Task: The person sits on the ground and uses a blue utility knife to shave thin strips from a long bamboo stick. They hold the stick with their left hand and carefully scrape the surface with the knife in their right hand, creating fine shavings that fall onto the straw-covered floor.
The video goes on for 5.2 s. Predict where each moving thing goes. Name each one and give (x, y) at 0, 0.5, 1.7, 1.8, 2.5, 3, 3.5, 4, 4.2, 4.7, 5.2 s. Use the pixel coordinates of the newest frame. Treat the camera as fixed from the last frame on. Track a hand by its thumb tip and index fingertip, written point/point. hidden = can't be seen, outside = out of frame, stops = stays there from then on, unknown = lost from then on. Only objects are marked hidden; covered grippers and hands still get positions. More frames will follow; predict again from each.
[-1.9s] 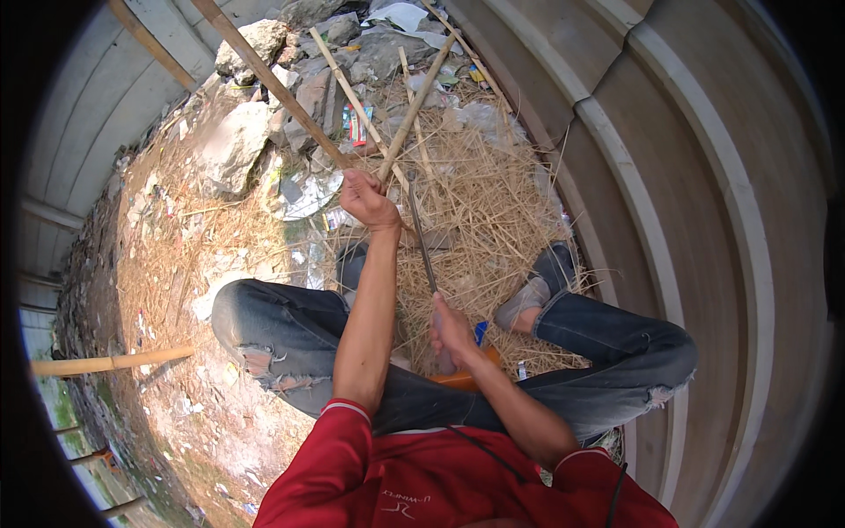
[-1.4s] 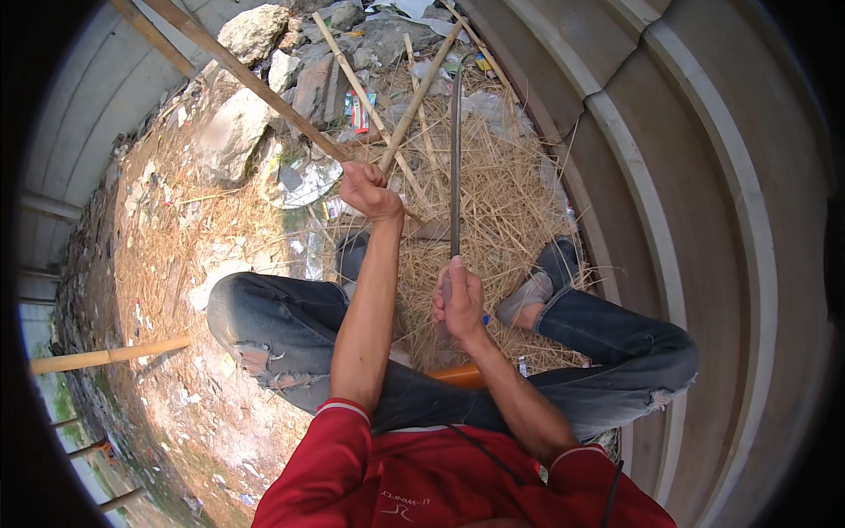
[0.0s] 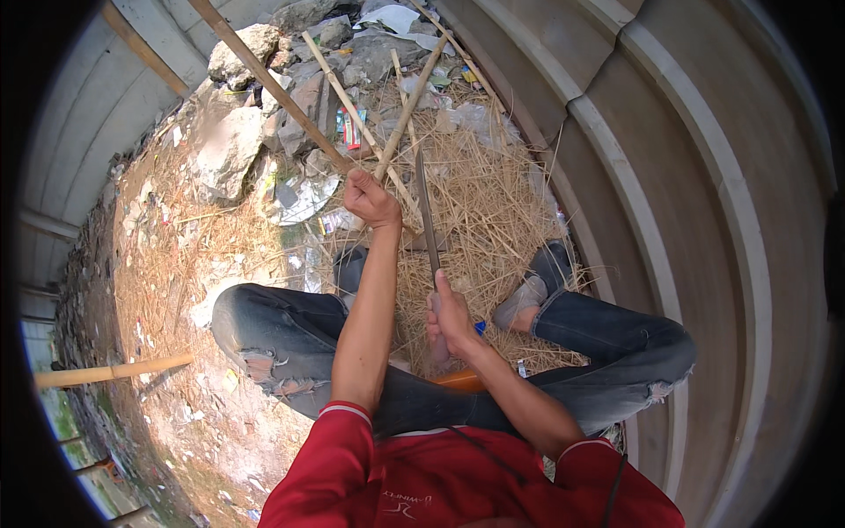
long flat bamboo strip: (298, 116) (277, 119) (268, 122) (269, 120) (260, 138) (265, 140) (237, 152) (263, 143) (272, 140) (293, 123) (279, 133)
machete: (430, 248) (431, 244) (450, 240) (431, 260) (431, 246) (434, 243) (449, 252) (431, 271) (453, 206) (478, 203) (471, 199)
left hand: (352, 171)/(373, 188) (350, 171)/(371, 189) (340, 174)/(363, 190) (340, 175)/(362, 191) (320, 183)/(347, 196) (324, 181)/(353, 193) (316, 186)/(339, 206) (334, 176)/(350, 202) (339, 177)/(357, 204) (356, 173)/(370, 198) (338, 180)/(358, 199)
right hand: (443, 274)/(433, 305) (445, 278)/(437, 312) (452, 287)/(440, 310) (448, 295)/(439, 319) (438, 285)/(433, 309) (434, 283)/(431, 308) (448, 276)/(444, 304) (437, 280)/(433, 312) (455, 241)/(442, 272) (483, 242)/(458, 268) (478, 234)/(453, 267)

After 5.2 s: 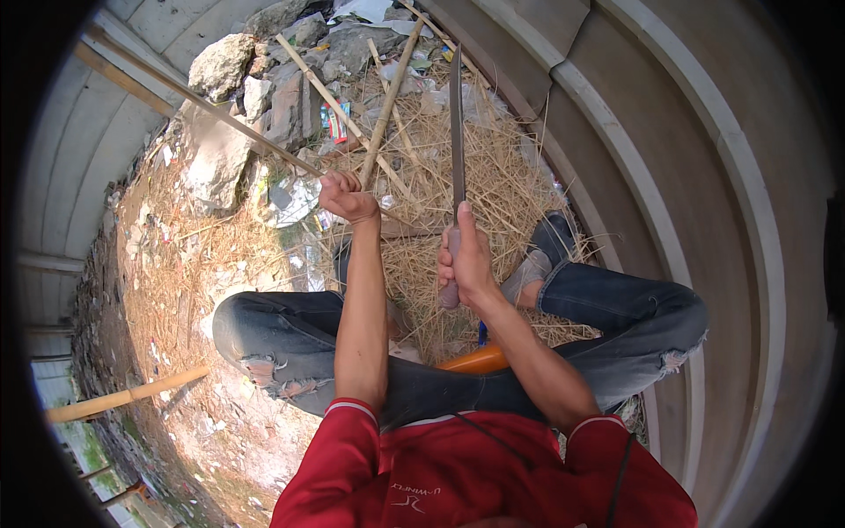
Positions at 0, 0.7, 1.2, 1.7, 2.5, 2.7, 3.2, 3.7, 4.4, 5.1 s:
long flat bamboo strip: (257, 137) (267, 127) (270, 111) (228, 156) (254, 149) (252, 146) (271, 136) (243, 153) (283, 129) (250, 139)
machete: (458, 178) (492, 149) (461, 167) (446, 207) (405, 224) (439, 177) (446, 180) (447, 223) (441, 203) (443, 205)
left hand: (321, 176)/(345, 191) (326, 169)/(356, 180) (329, 161)/(352, 179) (293, 186)/(330, 193) (313, 177)/(339, 189) (310, 179)/(337, 193) (325, 173)/(353, 187) (309, 175)/(338, 188) (333, 172)/(360, 188) (310, 182)/(337, 197)
right hand: (469, 214)/(447, 249) (458, 220)/(433, 248) (443, 237)/(429, 261) (445, 244)/(444, 270) (426, 260)/(425, 290) (441, 245)/(426, 272) (459, 235)/(444, 267) (457, 247)/(448, 279) (459, 236)/(447, 272) (453, 246)/(455, 269)

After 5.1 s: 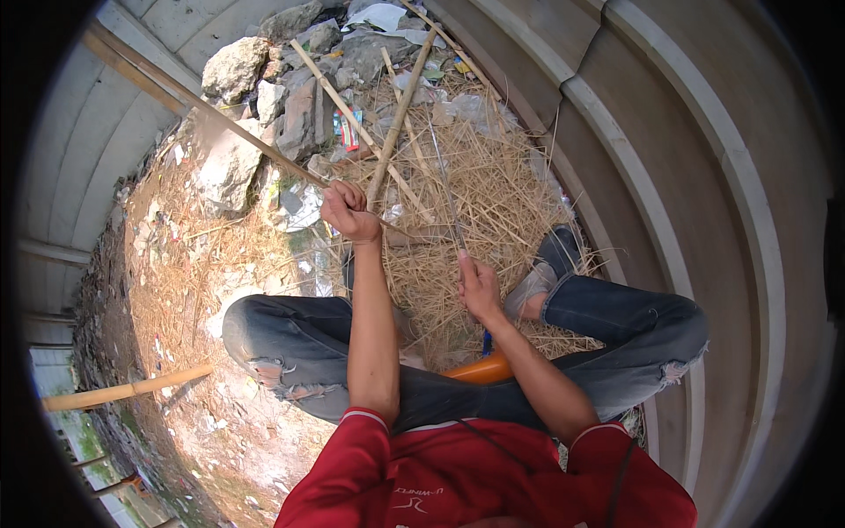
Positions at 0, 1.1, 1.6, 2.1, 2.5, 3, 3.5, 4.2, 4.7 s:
long flat bamboo strip: (264, 148) (289, 292) (293, 294) (306, 272) (376, 271) (416, 304) (401, 297) (394, 297) (404, 303)
blue utility knife: (487, 341) (487, 341) (487, 341) (487, 341) (487, 341) (487, 341) (485, 349) (475, 260) (477, 245)
left hand: (322, 192)/(348, 208) (176, 370)/(228, 363) (181, 375)/(228, 371) (196, 371)/(242, 366) (315, 319)/(350, 299) (441, 266)/(438, 251) (412, 236)/(434, 234) (401, 233)/(414, 215) (417, 241)/(431, 222)
right hand: (459, 258)/(461, 280) (546, 144)/(547, 147) (509, 146)/(507, 139) (525, 145)/(497, 140) (511, 133)/(489, 131) (455, 182)/(438, 188) (484, 339)/(481, 335) (472, 262)/(474, 251) (472, 225)/(464, 233)

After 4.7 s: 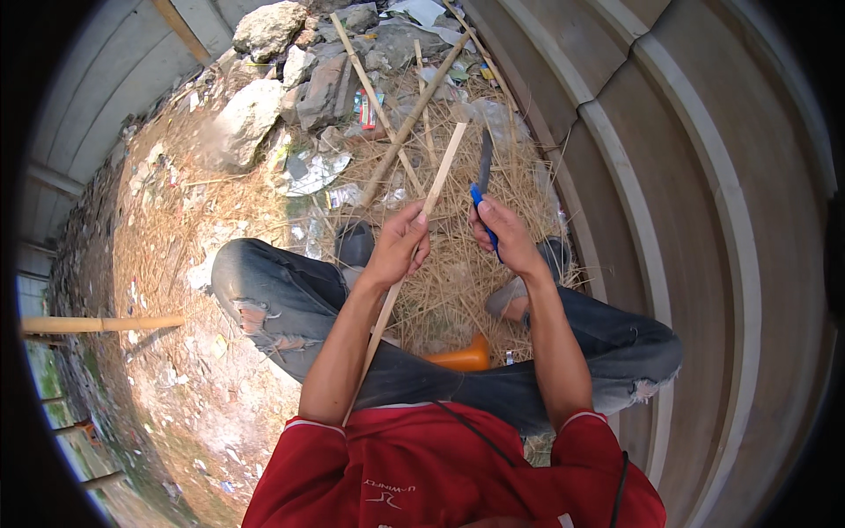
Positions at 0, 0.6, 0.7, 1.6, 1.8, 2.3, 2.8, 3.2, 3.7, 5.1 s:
long flat bamboo strip: (400, 273) (403, 287) (415, 292) (423, 268) (416, 260) (432, 284) (401, 309) (409, 300) (403, 294) (399, 292)
blue utility knife: (486, 222) (473, 190) (538, 136) (538, 135) (473, 221) (574, 129) (467, 225) (539, 156) (460, 230) (463, 201)
left hand: (425, 214)/(440, 201) (436, 224)/(454, 215) (450, 239)/(468, 232) (434, 238)/(459, 229) (425, 227)/(451, 218) (439, 253)/(468, 248) (436, 243)/(444, 224) (442, 255)/(446, 233) (432, 240)/(437, 223) (438, 234)/(438, 212)
right hand: (479, 210)/(469, 217) (473, 181)/(490, 194) (519, 139)/(528, 161) (530, 134)/(537, 162) (464, 218)/(480, 230) (556, 128)/(550, 154) (457, 223)/(475, 235) (532, 154)/(534, 178) (448, 230)/(459, 238) (452, 206)/(475, 213)

